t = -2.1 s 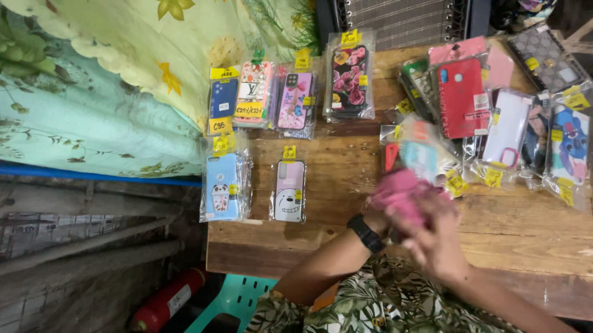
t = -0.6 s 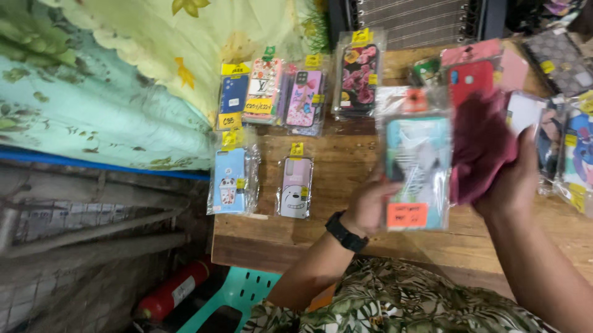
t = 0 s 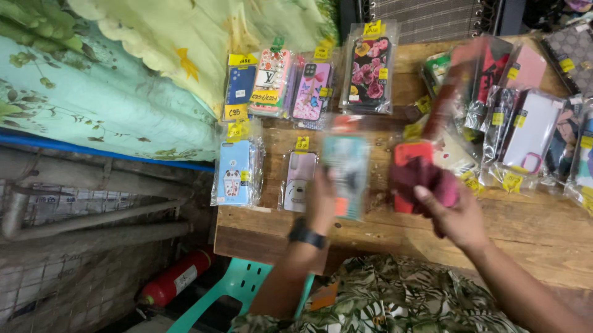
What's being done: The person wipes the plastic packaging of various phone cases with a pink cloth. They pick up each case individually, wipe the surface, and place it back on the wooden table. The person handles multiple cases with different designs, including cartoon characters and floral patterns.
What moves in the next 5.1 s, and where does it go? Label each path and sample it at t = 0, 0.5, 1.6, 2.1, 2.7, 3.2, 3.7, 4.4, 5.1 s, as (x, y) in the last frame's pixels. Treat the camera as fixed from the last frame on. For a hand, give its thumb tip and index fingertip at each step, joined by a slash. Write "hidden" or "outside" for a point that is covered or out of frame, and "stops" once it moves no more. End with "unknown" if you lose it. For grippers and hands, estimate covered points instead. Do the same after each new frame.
pink cloth: (424, 185) (472, 182) (478, 175) (462, 191) (465, 115) (434, 159) (420, 189) (456, 159) (469, 224)
teal patterned phone case with orange label: (345, 174) (324, 186) (353, 184) stops
dark red phone case in pink-topped packet: (454, 88) (454, 88) (469, 135) (428, 166) (450, 197) (428, 220) (424, 167) (486, 181) (478, 173)
left hand: (332, 172)/(328, 166) (315, 186)/(303, 176) (435, 175)/(433, 167) (421, 170)/(430, 162) (427, 183)/(463, 164) (405, 171)/(432, 163) (408, 162)/(430, 155) (481, 210)/(484, 155) (499, 190)/(546, 179)
right hand: (422, 191)/(427, 186) (460, 186)/(471, 174) (482, 168)/(490, 140) (432, 187)/(446, 195) (455, 158)/(455, 128) (435, 182)/(424, 160) (424, 217)/(423, 192) (452, 197)/(455, 159) (476, 182)/(461, 187)

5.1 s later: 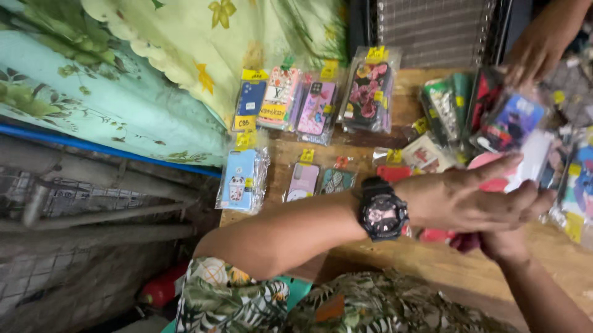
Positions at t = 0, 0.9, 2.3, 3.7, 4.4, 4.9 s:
pink cloth: (466, 240) (437, 211) (428, 228) (425, 158) (446, 161) (437, 210)
dark red phone case in pink-topped packet: (473, 190) (341, 183) (336, 199) stops
bright red phone case with yellow tag: (393, 174) (393, 174) (383, 199) (422, 236) (430, 223) (399, 197)
left hand: (494, 207)/(536, 197) (344, 196)/(335, 181) (398, 215)/(364, 188) (399, 196)/(419, 174) (401, 189)/(392, 166) (405, 197)/(390, 177)
right hand: (473, 199)/(458, 204) (427, 207)/(429, 191) (421, 227)/(432, 203) (418, 180)/(425, 161) (461, 150)/(456, 137) (421, 203)/(426, 206)

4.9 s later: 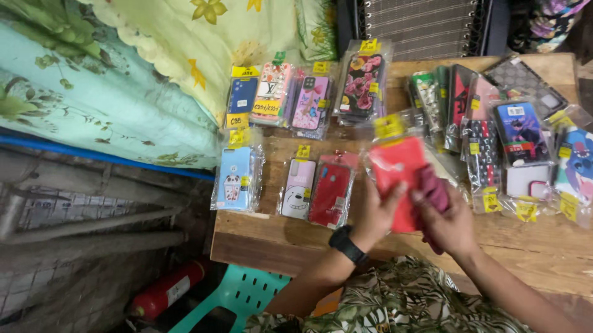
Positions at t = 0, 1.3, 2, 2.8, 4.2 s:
pink cloth: (432, 199) (426, 223) (423, 223) (411, 180) (395, 157)
bright red phone case with yellow tag: (398, 180) (334, 183) (330, 181) (317, 189) (316, 188)
cream phone case with bubble tea design: (447, 168) (447, 168) (447, 168) (417, 158) (417, 145)
left hand: (400, 187)/(384, 168) (351, 209)/(311, 182) (345, 209)/(306, 177) (373, 201)/(357, 167) (410, 203)/(397, 160)
right hand: (416, 192)/(420, 196) (418, 237)/(429, 212) (416, 235)/(429, 211) (411, 196)/(420, 171) (399, 178)/(410, 141)

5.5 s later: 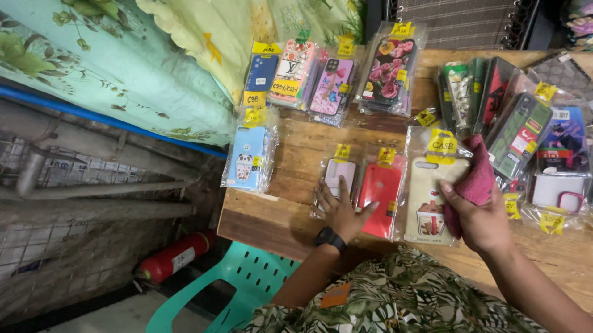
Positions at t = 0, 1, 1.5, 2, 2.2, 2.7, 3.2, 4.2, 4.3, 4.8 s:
pink cloth: (474, 183) (460, 184) (434, 179) (468, 196) (468, 208) (499, 204) (507, 135) (462, 155) (412, 182) (420, 179)
lilac phone case with white bear: (337, 183) (336, 193) (336, 193) (336, 193) (336, 193) (336, 193) (337, 185) (349, 194) stops
cream phone case with bubble tea design: (435, 197) (420, 192) (404, 185) hidden hidden hidden hidden hidden hidden hidden
light blue phone case with panda: (247, 158) (279, 136) (387, 180) (298, 160) (292, 158) (287, 168) stops
dark green phone case with logos: (519, 135) (519, 135) (519, 135) (519, 135) (519, 135) (519, 135) (529, 112) (443, 207) (446, 161) (422, 170)
left hand: (376, 206)/(339, 178) (307, 168)/(258, 134) (415, 216)/(379, 161) (313, 182)/(277, 160) (304, 179)/(280, 158) (316, 177)/(301, 154) (372, 190)/(365, 161) (411, 179)/(446, 142) (409, 172)/(446, 139) (387, 157)/(430, 144)
right hand: (444, 186)/(462, 159) (435, 181)/(468, 139) (436, 179)/(412, 172) (472, 199)/(458, 180) (470, 211)/(454, 199) (481, 213)/(493, 190) (472, 157)/(531, 128) (452, 175)/(465, 138) (416, 205)/(417, 172) (421, 200)/(429, 172)

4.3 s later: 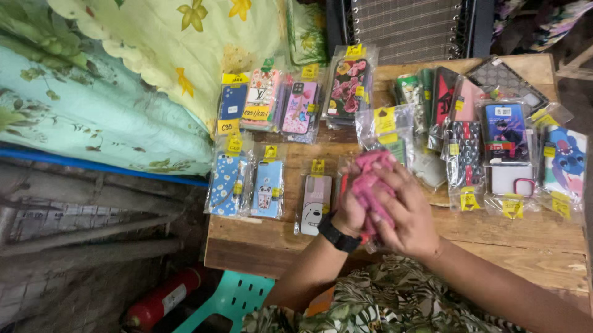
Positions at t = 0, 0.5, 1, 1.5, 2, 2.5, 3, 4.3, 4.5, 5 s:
pink cloth: (372, 185) (381, 182) (396, 185) (396, 195) (434, 215) (433, 223) (430, 220) (519, 124) (527, 126) (410, 181)
dark green phone case with logos: (389, 162) (375, 173) (363, 165) (367, 165) (312, 193) (313, 202) (313, 196) stops
pink wavy phone case with black ring: hidden (497, 114) (497, 114) (497, 114) (497, 114) (497, 114) (497, 114) (501, 112) (508, 110) (393, 159)
left hand: (364, 176)/(397, 142) (347, 165)/(387, 149) (337, 140)/(349, 129) (370, 169)/(359, 162) (314, 190)/(296, 184) (314, 202)/(297, 199) (327, 211)/(292, 192) (356, 194)/(347, 171) (373, 187)/(366, 164) (381, 161)/(406, 150)
right hand: (380, 205)/(376, 175) (384, 201)/(388, 174) (386, 194)/(391, 159) (385, 193)/(391, 174) (420, 214)/(429, 194) (419, 225)/(427, 207) (418, 225)/(428, 200) (491, 153)/(544, 108) (501, 146)/(547, 113) (392, 205)/(408, 169)

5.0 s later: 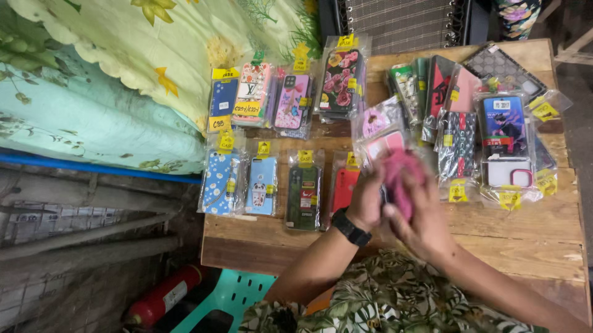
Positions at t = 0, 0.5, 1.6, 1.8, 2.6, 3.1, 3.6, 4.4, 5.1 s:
pink cloth: (403, 180) (386, 161) (393, 184) (403, 179) (411, 177) (446, 155) (479, 163) (531, 210) (533, 197)
pink wavy phone case with black ring: (386, 157) (391, 204) (365, 167) (371, 162) (362, 155) (321, 170) (306, 156) (247, 85) (232, 85)
black patterned phone case with red stripe: (457, 145) (457, 145) (457, 145) (457, 145) (457, 145) (458, 130) (470, 131) (519, 146) (512, 146)
left hand: (374, 160)/(400, 148) (361, 163)/(399, 142) (345, 138)/(352, 139) (348, 147)/(357, 144) (361, 162)/(352, 163) (310, 178)/(309, 181) (293, 165)/(296, 168) (230, 87)/(228, 85) (211, 88)/(213, 84)
right hand: (385, 205)/(401, 168) (386, 177)/(387, 153) (381, 188)/(389, 155) (392, 173)/(397, 164) (400, 169)/(410, 166) (427, 174)/(467, 153) (466, 176)/(495, 162) (516, 193)/(514, 203) (512, 194)/(507, 209)

